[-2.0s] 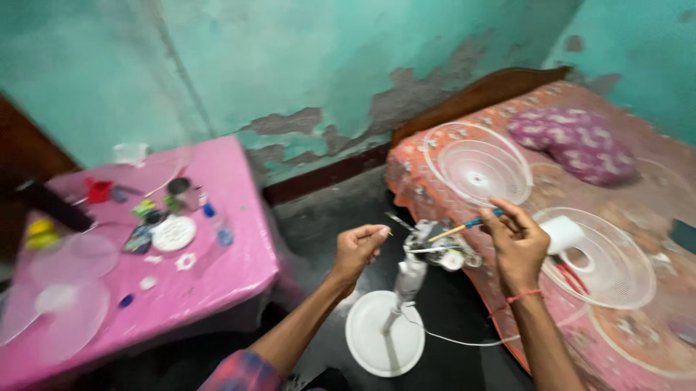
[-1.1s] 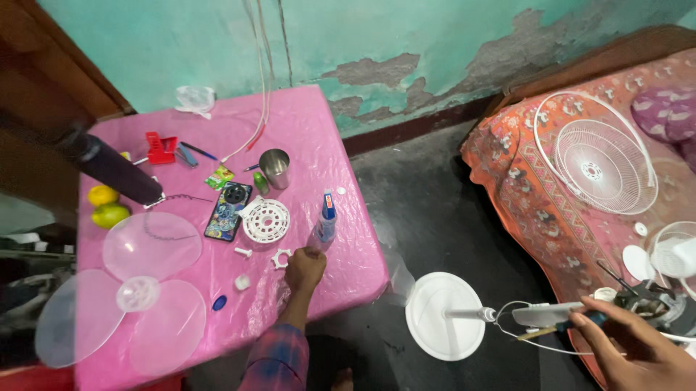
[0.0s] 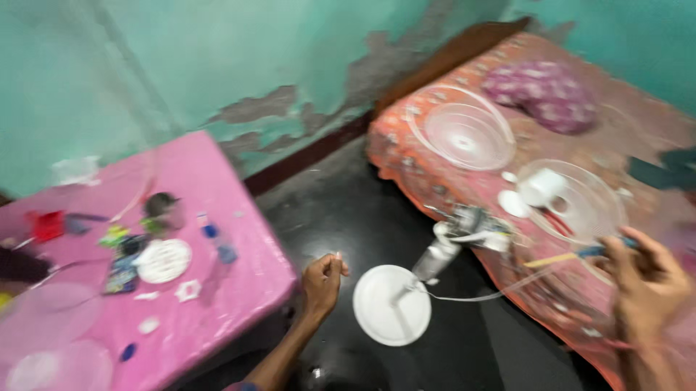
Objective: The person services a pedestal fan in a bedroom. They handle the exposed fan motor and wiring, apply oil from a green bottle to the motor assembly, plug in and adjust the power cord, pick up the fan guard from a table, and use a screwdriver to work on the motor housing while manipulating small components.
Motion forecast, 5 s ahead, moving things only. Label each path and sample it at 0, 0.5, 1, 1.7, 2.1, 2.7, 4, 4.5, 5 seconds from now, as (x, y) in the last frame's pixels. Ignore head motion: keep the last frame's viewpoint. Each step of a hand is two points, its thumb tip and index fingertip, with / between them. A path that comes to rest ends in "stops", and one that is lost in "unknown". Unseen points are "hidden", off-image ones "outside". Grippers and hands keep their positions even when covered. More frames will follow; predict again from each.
blue-handled screwdriver: (580, 253) (577, 256) (555, 250) (550, 251) (544, 244) (545, 228) (534, 210) (535, 217) (532, 220)
left hand: (343, 255)/(347, 264) (499, 269)/(496, 246) (493, 269)/(489, 241) (490, 264)/(484, 242) (486, 261)/(482, 242) (480, 241)/(484, 221) (533, 229)/(531, 217) (531, 227)/(535, 221) (531, 234)/(530, 224)
right hand: (612, 240)/(623, 236) (592, 253)/(600, 242) (556, 251)/(568, 241) (551, 254)/(561, 244) (544, 245)/(552, 233) (546, 227)/(551, 210) (532, 214)/(526, 209) (530, 211)/(537, 205) (533, 217)/(524, 206)

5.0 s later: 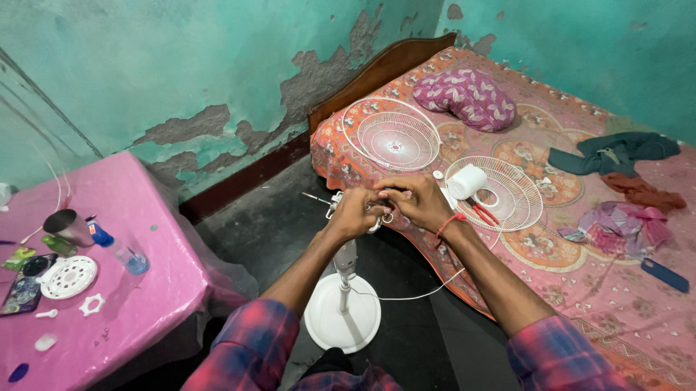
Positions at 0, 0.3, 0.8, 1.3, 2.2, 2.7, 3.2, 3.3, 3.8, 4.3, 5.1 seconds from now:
blue-handled screwdriver: (385, 197) (388, 193) (384, 196) (383, 196) (390, 183) (391, 191) (387, 187) stops
left hand: (390, 210)/(392, 202) (390, 206)/(397, 199) (393, 214)/(381, 211) (392, 203)/(389, 201) (387, 195)/(383, 195) (396, 201)/(395, 195) (387, 201)/(389, 195) (389, 201)/(391, 193) (394, 197)/(399, 189) (398, 199)/(391, 191) (397, 202)/(391, 193)
right hand: (385, 193)/(377, 184) (386, 188)/(391, 172) (384, 186)/(384, 181) (383, 190)/(376, 180) (380, 187)/(399, 188) (394, 182)/(390, 182) (384, 185)/(392, 185) (388, 185)/(395, 188) (394, 188)/(387, 176) (388, 183)/(381, 173) (387, 191)/(382, 181)

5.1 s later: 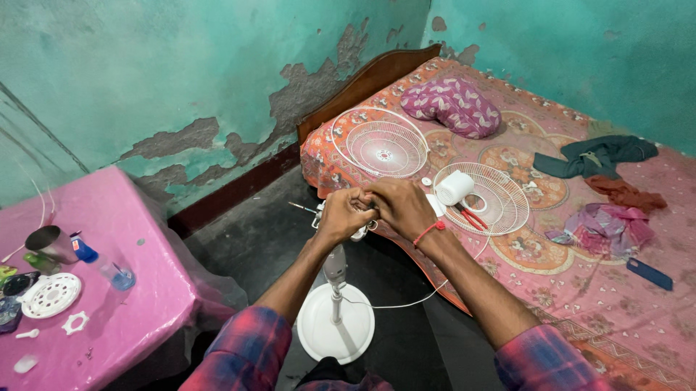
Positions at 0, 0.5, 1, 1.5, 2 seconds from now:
left hand: (382, 209)/(375, 201) (374, 212)/(375, 203) (376, 209)/(376, 200) (370, 214)/(365, 199) (368, 239)/(365, 225)
right hand: (371, 199)/(366, 189) (368, 199)/(369, 186) (375, 196)/(360, 175) stops

